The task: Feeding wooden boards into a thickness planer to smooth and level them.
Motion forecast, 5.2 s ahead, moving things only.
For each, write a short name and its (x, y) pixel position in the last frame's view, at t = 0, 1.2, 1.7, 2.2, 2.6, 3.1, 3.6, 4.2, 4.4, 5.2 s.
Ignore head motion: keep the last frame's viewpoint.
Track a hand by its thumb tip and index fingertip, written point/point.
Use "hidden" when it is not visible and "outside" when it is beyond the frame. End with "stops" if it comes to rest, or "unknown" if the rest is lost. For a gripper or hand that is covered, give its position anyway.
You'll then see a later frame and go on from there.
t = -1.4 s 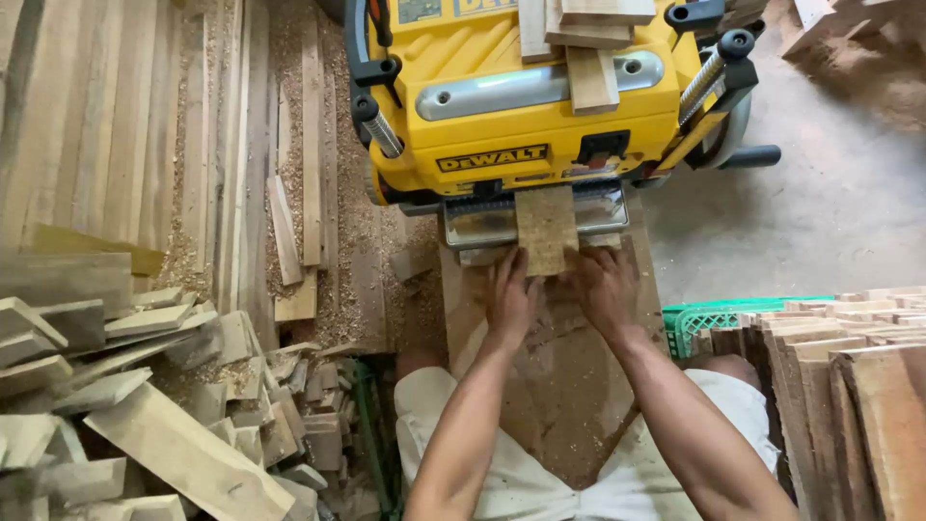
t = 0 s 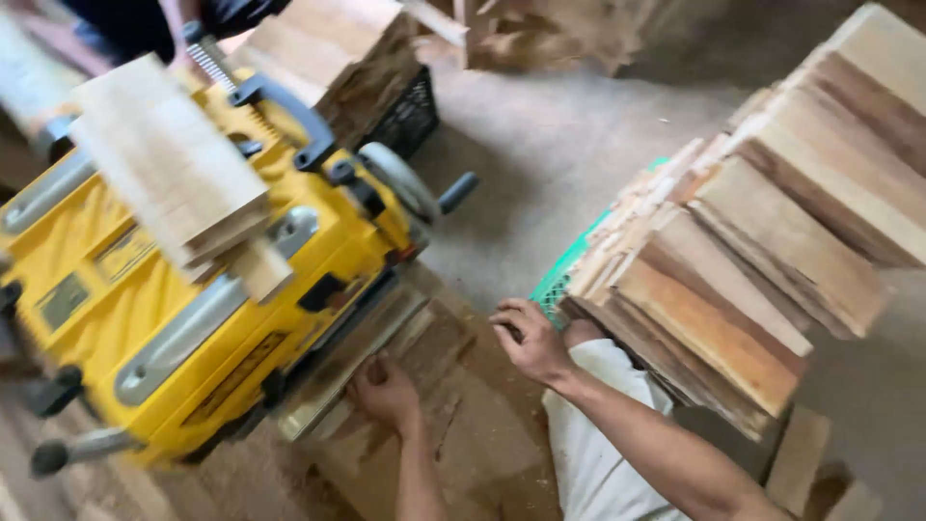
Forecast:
light tan board with pinkish grain: (842, 171) (898, 186) (796, 283) (537, 384) (403, 430) (370, 406) (344, 371) (334, 352) (333, 344) hidden
left hand: (377, 353)/(376, 361) (773, 201)/(764, 144) (685, 244)/(653, 228) (546, 409)/(477, 388) (472, 477)/(415, 459) (431, 448)/(381, 423) (373, 403)/(357, 391) (350, 366)/(326, 373) (344, 356)/(329, 367) (331, 352)/(329, 357)
right hand: (497, 326)/(492, 321) (897, 258)/outside (859, 335)/(876, 321) (609, 408)/(605, 374) (476, 463)/(484, 403) (442, 422)/(436, 401) (396, 370)/(392, 357) (376, 340)/(387, 325) (366, 332)/(390, 320) (437, 347)/(433, 337)

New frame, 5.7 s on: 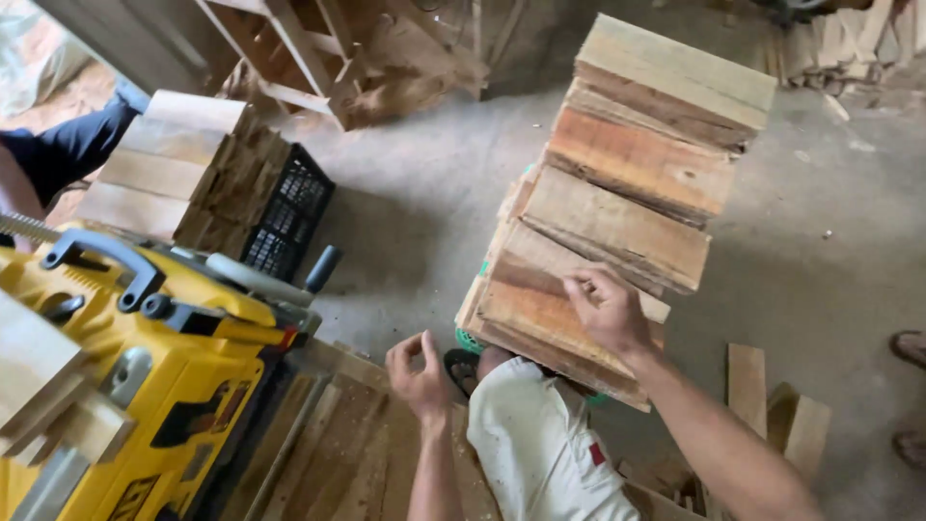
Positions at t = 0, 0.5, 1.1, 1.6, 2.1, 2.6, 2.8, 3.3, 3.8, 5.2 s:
orange streaked board: (639, 162) (650, 154) (654, 208) (513, 291) (313, 493) (284, 495) (267, 487) (248, 474) (243, 457) hidden
left hand: (427, 335)/(424, 338) (588, 196)/(562, 154) (576, 207)/(525, 173) (557, 406)/(490, 349) (406, 519)/(348, 512) (379, 513)/(333, 506) (347, 501)/(305, 494) (303, 479)/(269, 476) (271, 474)/(247, 469) (240, 461)/(244, 471)
right hand: (568, 284)/(565, 278) (681, 212)/(702, 181) (706, 255)/(717, 235) (581, 328)/(564, 315) (398, 463)/(392, 451) (383, 487)/(364, 473) (357, 472)/(336, 462) (314, 453)/(300, 443) (300, 438)/(296, 425) (385, 404)/(380, 394)

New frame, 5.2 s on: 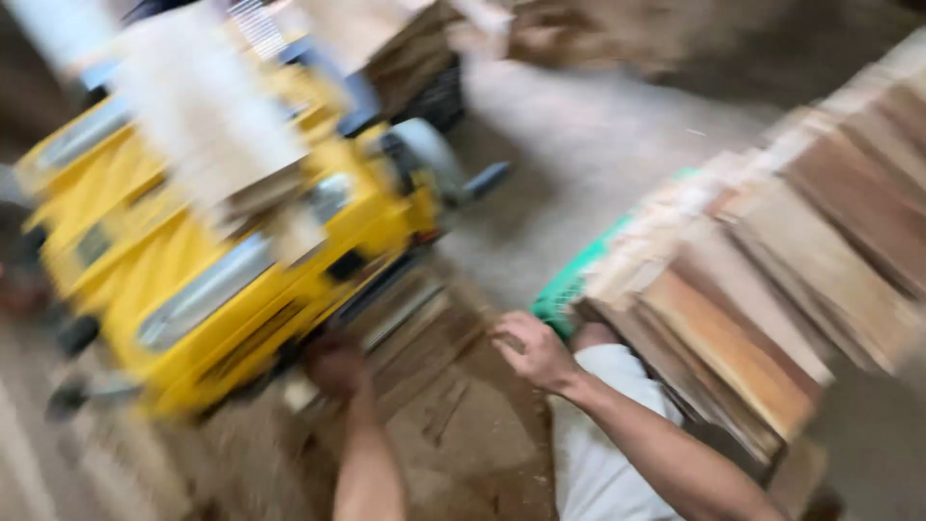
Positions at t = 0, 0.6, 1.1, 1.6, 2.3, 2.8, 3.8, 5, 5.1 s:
pale greyish-yellow board: outside outside outside (910, 180) (627, 266) (430, 380) (391, 339) (374, 311) (374, 307)
left hand: (327, 331)/(327, 341) (614, 292)/(603, 300) (855, 217)/(839, 196) (893, 226)/(866, 218) (640, 320)/(590, 281) (449, 429)/(406, 414) (419, 396)/(375, 374) (360, 343)/(344, 336) (358, 338)/(343, 339)
right hand: (492, 341)/(492, 329) outside outside outside (687, 354)/(674, 314) (487, 461)/(483, 386) (438, 369)/(413, 349) (391, 318)/(406, 299) (389, 312)/(408, 296)

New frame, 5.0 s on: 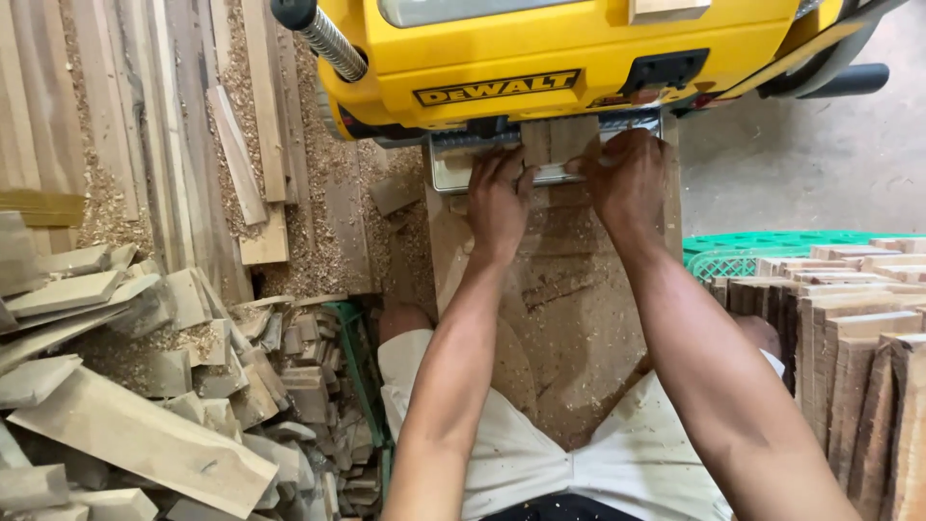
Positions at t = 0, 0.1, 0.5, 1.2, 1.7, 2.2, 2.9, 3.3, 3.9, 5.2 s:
orange board with dark brown edge: (910, 434) (910, 434) (910, 434) (910, 434) (893, 422) (864, 427) (808, 429) (689, 350) (581, 243) (561, 189)
left hand: (534, 167)/(523, 148) (533, 160)/(517, 150) (537, 135)/(519, 145) (588, 217)/(583, 213) (878, 488)/(864, 432) (880, 464)/(845, 394) (765, 356)/(743, 319) (609, 310)/(577, 283) (595, 355)/(554, 288) (546, 268)/(535, 218)
right hand: (577, 164)/(611, 154) (576, 155)/(612, 153) (609, 130)/(620, 138) (789, 367)/(803, 361) (869, 513)/outside (827, 519)/outside outside (798, 428)/(848, 397) (613, 329)/(642, 314) (583, 259)/(594, 233)

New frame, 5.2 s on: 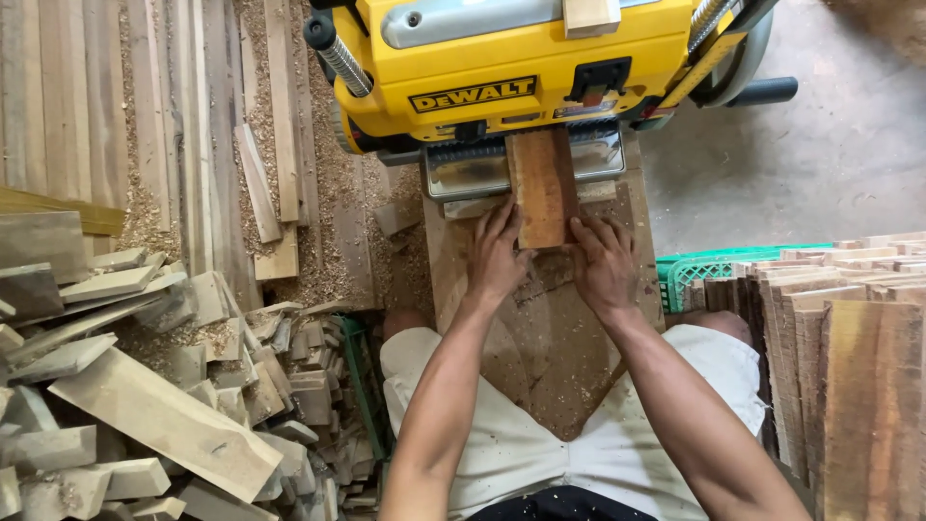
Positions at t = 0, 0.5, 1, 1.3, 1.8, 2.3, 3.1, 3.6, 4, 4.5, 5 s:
orange board with dark brown edge: (543, 188) (541, 170) (541, 149) (538, 143) hidden hidden hidden hidden hidden hidden hidden
brown board with yellow edge: (872, 410) (872, 410) (872, 410) (872, 410) (872, 410) (872, 410) (865, 409) (828, 416) (776, 392) (591, 349) (546, 263)
left hand: (532, 254)/(520, 209) (527, 217)/(516, 196) (525, 184)/(515, 167) (523, 171)/(508, 171) (508, 147)/(501, 152) (507, 171)/(504, 162) (833, 476)/(854, 407) (806, 484)/(783, 449) (719, 318)/(696, 294) (575, 321)/(583, 319) (557, 288)/(528, 261)
right hand: (564, 244)/(573, 221) (563, 216)/(570, 190) (564, 184)/(589, 159) (560, 167)/(592, 155) (559, 140)/(596, 147) (569, 171)/(578, 166) (787, 493)/(898, 478) (779, 510)/(904, 504) (768, 496)/(883, 455) (625, 425)/(612, 411) (563, 355)/(577, 309)

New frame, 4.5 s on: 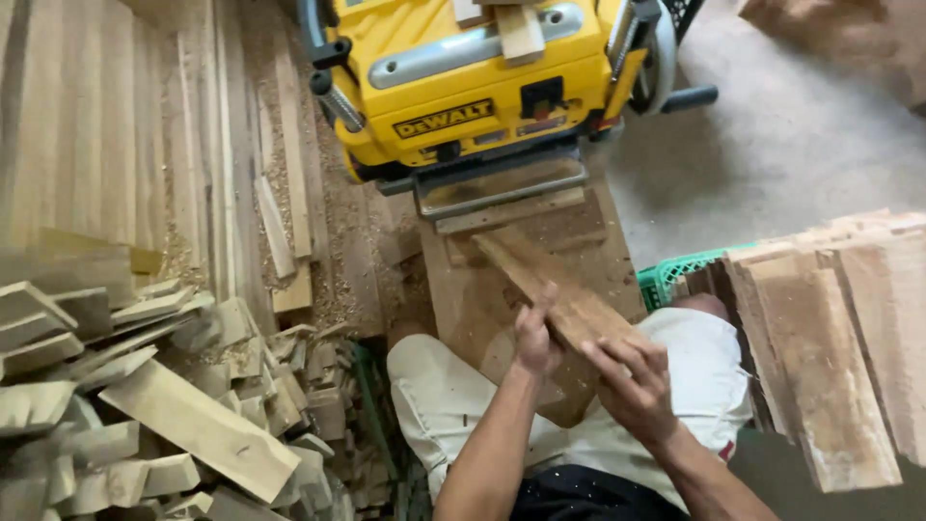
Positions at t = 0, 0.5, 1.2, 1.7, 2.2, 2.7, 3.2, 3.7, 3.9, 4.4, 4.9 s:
brown board with yellow edge: (569, 304) (529, 248) (518, 213) (509, 186) (506, 171) hidden hidden hidden hidden hidden hidden
brown board with whitish patch: (825, 373) (825, 373) (825, 373) (825, 373) (825, 373) (825, 373) (825, 373) (825, 373) (808, 363) (804, 368) (633, 280)
left hand: (554, 284)/(562, 284) (539, 265)/(514, 250) (518, 280)/(502, 244) (505, 219)/(489, 208) (496, 189)/(486, 178) (492, 166)/(479, 182) (489, 174)/(483, 184) (712, 306)/(710, 279) (764, 344)/(776, 290) (774, 340)/(757, 276) (625, 299)/(611, 275)
right hand: (602, 360)/(587, 346) (552, 327)/(559, 281) (549, 275)/(544, 241) (530, 203)/(523, 186) (524, 170)/(522, 150) (532, 163)/(546, 172) (535, 175)/(543, 177) (759, 355)/(789, 338) (784, 451)/(863, 424) (776, 454)/(852, 427) (642, 373)/(674, 318)

